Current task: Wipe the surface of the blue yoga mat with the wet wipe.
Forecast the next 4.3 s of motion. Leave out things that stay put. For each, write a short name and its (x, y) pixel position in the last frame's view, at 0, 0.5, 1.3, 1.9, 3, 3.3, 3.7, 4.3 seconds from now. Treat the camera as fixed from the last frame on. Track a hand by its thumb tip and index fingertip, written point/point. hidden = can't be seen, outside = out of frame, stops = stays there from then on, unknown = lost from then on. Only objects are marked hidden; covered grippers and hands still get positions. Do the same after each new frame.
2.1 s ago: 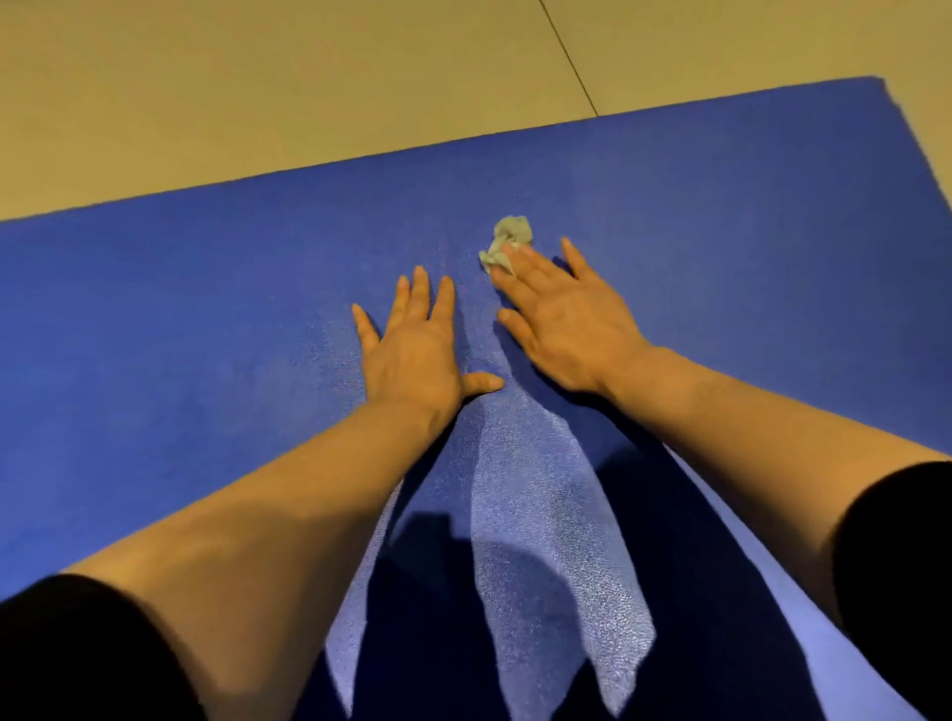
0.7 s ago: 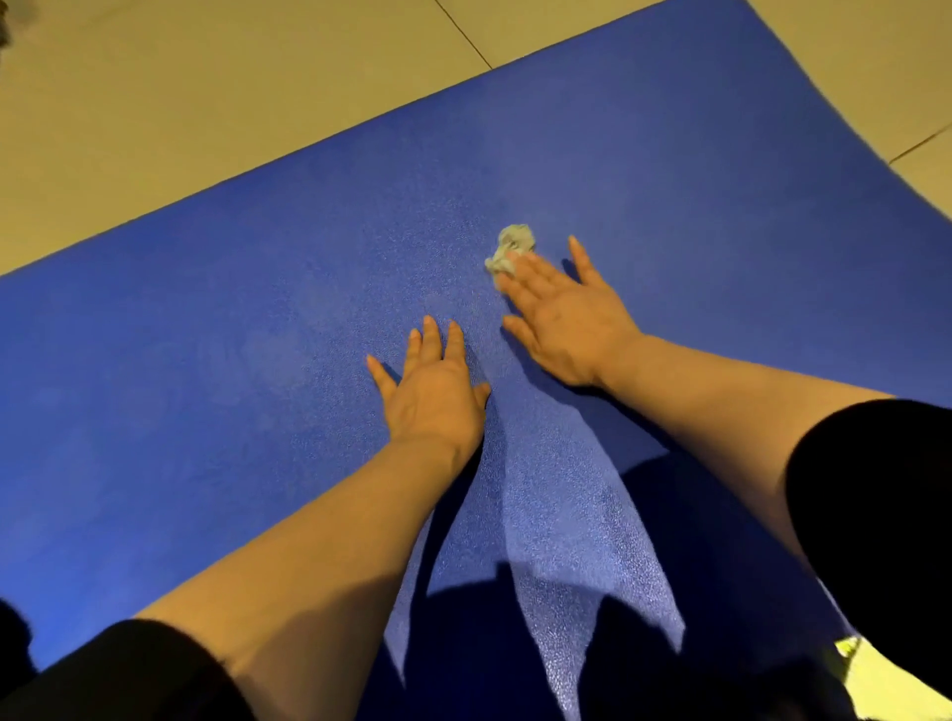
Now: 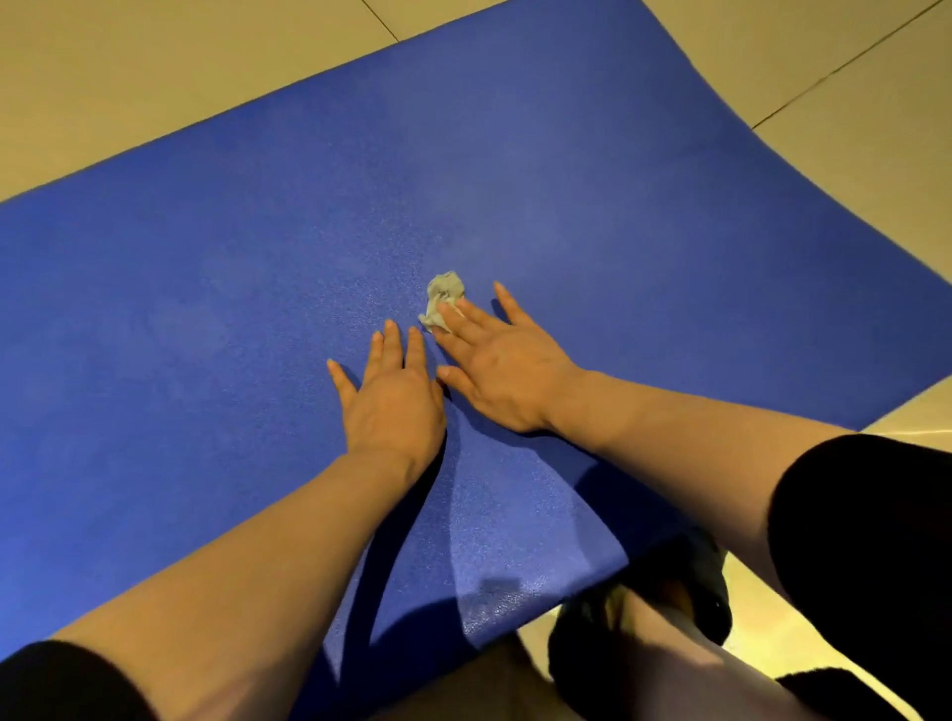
crumpled white wet wipe: (442, 300) (463, 342) (528, 355) (504, 464) (602, 502) (550, 555) (681, 480) (584, 466)
left hand: (430, 370)/(405, 318) (456, 407)/(434, 354) (482, 474)/(456, 417) (490, 484)/(464, 424) (526, 565)/(491, 494) (530, 568)/(522, 494) (579, 519)/(543, 450) (563, 487)/(530, 423)
right hand: (443, 365)/(432, 308) (469, 399)/(450, 346) (527, 401)/(510, 362) (516, 545)/(497, 480) (624, 558)/(585, 511) (591, 626)/(542, 583) (730, 543)/(675, 498) (601, 529)/(577, 484)

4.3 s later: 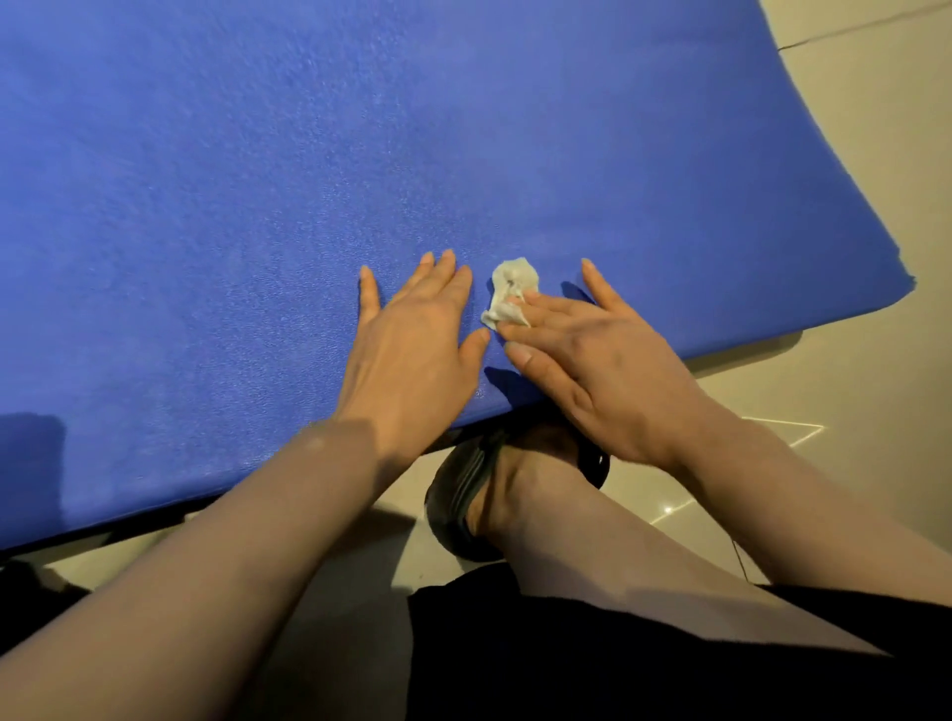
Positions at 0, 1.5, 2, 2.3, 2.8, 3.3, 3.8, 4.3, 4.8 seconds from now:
crumpled white wet wipe: (510, 293) (459, 214) (447, 170) (409, 47) (398, 2) outside outside outside outside
left hand: (482, 315)/(464, 247) (423, 266)/(386, 189) (396, 201)/(350, 110) (405, 195)/(350, 100) (381, 143)/(326, 58) (373, 98)/(330, 22) (383, 80)/outside outside outside
right hand: (511, 346)/(495, 322) (428, 285)/(444, 235) (421, 257)/(433, 200) (389, 138)/(395, 72) (372, 81)/(385, 24) (364, 53)/outside (368, 13)/outside outside outside

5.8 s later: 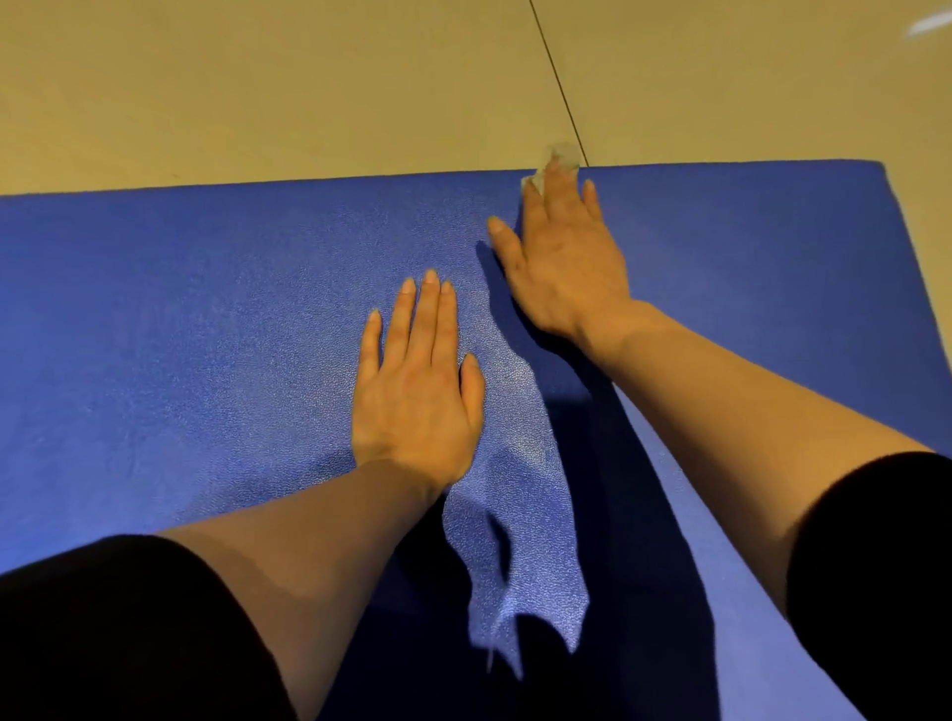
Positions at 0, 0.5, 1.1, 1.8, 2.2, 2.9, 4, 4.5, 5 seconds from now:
crumpled white wet wipe: (552, 170) (488, 253) (585, 271) (524, 361) (533, 417) (614, 444) (584, 675) (610, 705) outside
left hand: (467, 353)/(438, 283) (458, 356)/(433, 285) (469, 352)/(441, 280) (466, 363)/(443, 285) (508, 499)/(493, 403) (513, 604)/(485, 492) (526, 718)/(510, 616) outside/(540, 662) outside
right hand: (494, 226)/(530, 175) (459, 337)/(475, 274) (558, 336)/(565, 287) (504, 452)/(505, 370) (507, 522)/(507, 417) (557, 520)/(583, 435) outside/(552, 633) outside/(583, 678) outside/(671, 720)

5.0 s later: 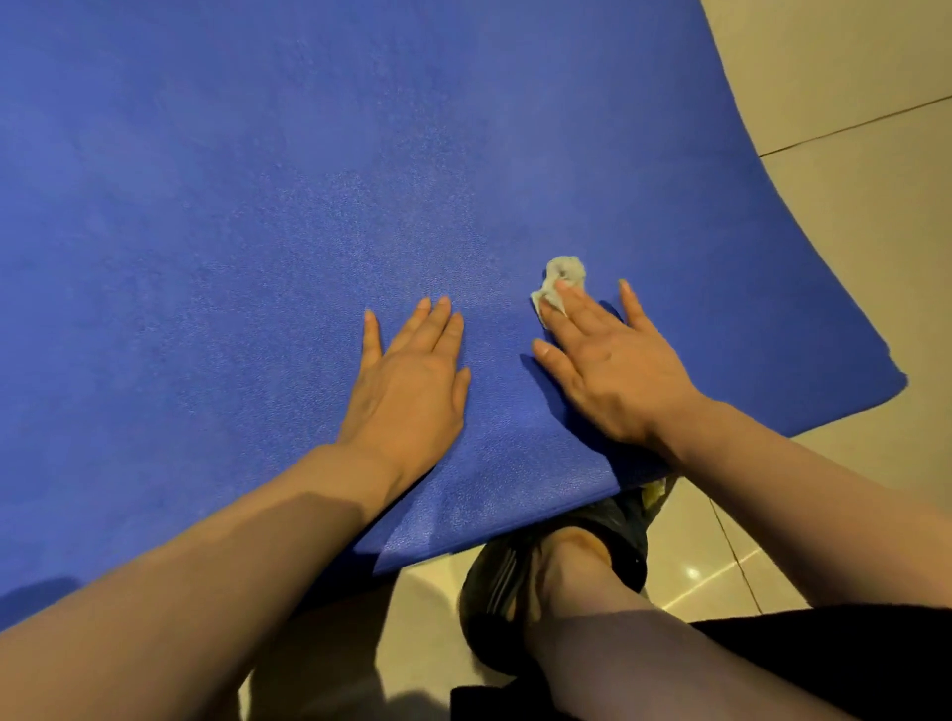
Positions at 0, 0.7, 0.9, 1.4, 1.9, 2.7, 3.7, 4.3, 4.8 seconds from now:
crumpled white wet wipe: (559, 287) (526, 370) (567, 367) (541, 426) (676, 403) (616, 358) (574, 342) (536, 282) (515, 262)
left hand: (464, 357)/(454, 293) (494, 394)/(497, 334) (495, 405)/(497, 340) (506, 442)/(502, 379) (573, 456)/(553, 392) (560, 418)/(532, 354) (513, 362)/(484, 291) (453, 289)/(429, 215) (456, 290)/(423, 211)
right hand: (533, 338)/(536, 287) (527, 444)/(514, 391) (553, 435)/(547, 381) (559, 495)/(524, 450) (693, 457)/(656, 407) (620, 402)/(602, 373) (550, 417)/(561, 371) (524, 340)/(511, 298) (493, 331)/(502, 288)

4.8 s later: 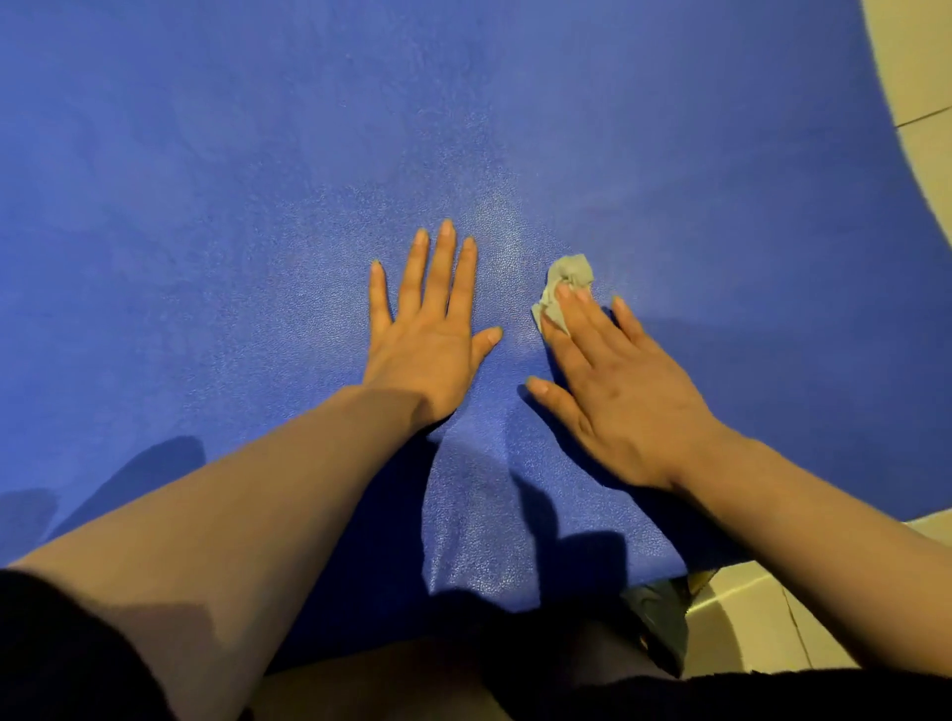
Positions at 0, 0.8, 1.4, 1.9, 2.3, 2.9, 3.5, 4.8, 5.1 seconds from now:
crumpled white wet wipe: (564, 290) (520, 184) (505, 116) outside outside outside outside outside outside
left hand: (495, 315)/(458, 226) (497, 314)/(457, 229) (453, 231)/(452, 188) (418, 24)/outside outside (418, 4)/outside outside outside outside
right hand: (532, 381)/(547, 313) (493, 273)/(503, 209) (473, 193)/(491, 134) (455, 44)/outside outside outside outside outside (508, 60)/(515, 9)

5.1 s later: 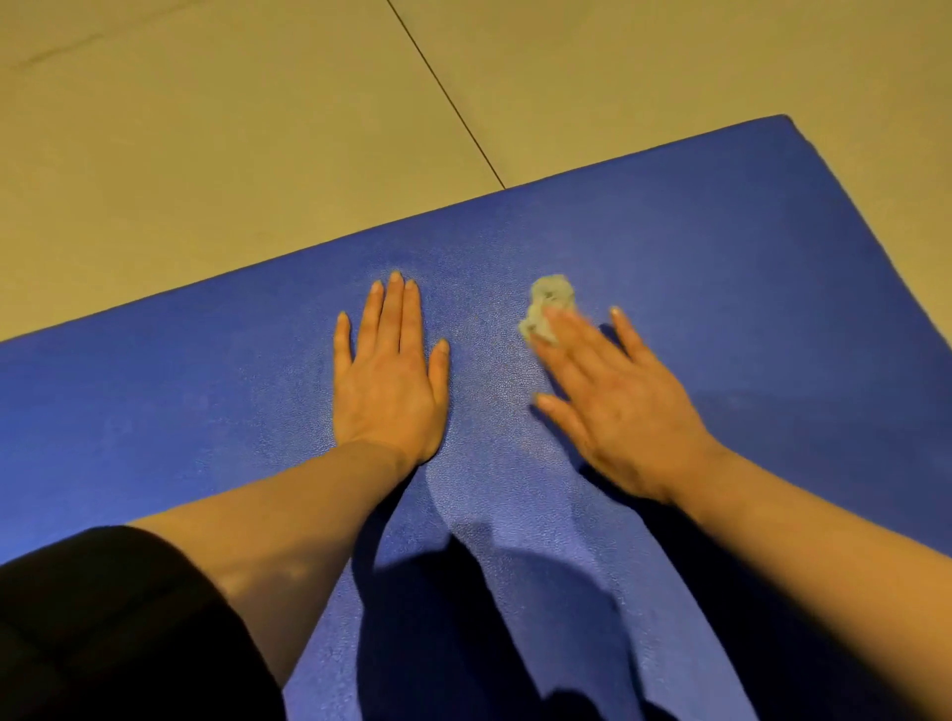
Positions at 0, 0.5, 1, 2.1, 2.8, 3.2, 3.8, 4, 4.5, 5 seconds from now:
crumpled white wet wipe: (547, 308) (594, 341) (564, 438) (691, 544) (750, 699) outside outside outside outside outside
left hand: (436, 336)/(401, 278) (500, 444)/(481, 357) (542, 645)/(484, 529) outside/(533, 611) outside/(577, 693) outside/(597, 710) outside outside outside outside
right hand: (538, 393)/(537, 329) (559, 422)/(571, 350) (519, 528)/(538, 432) (669, 662)/(667, 507) outside/(705, 641) outside outside outside outside outside

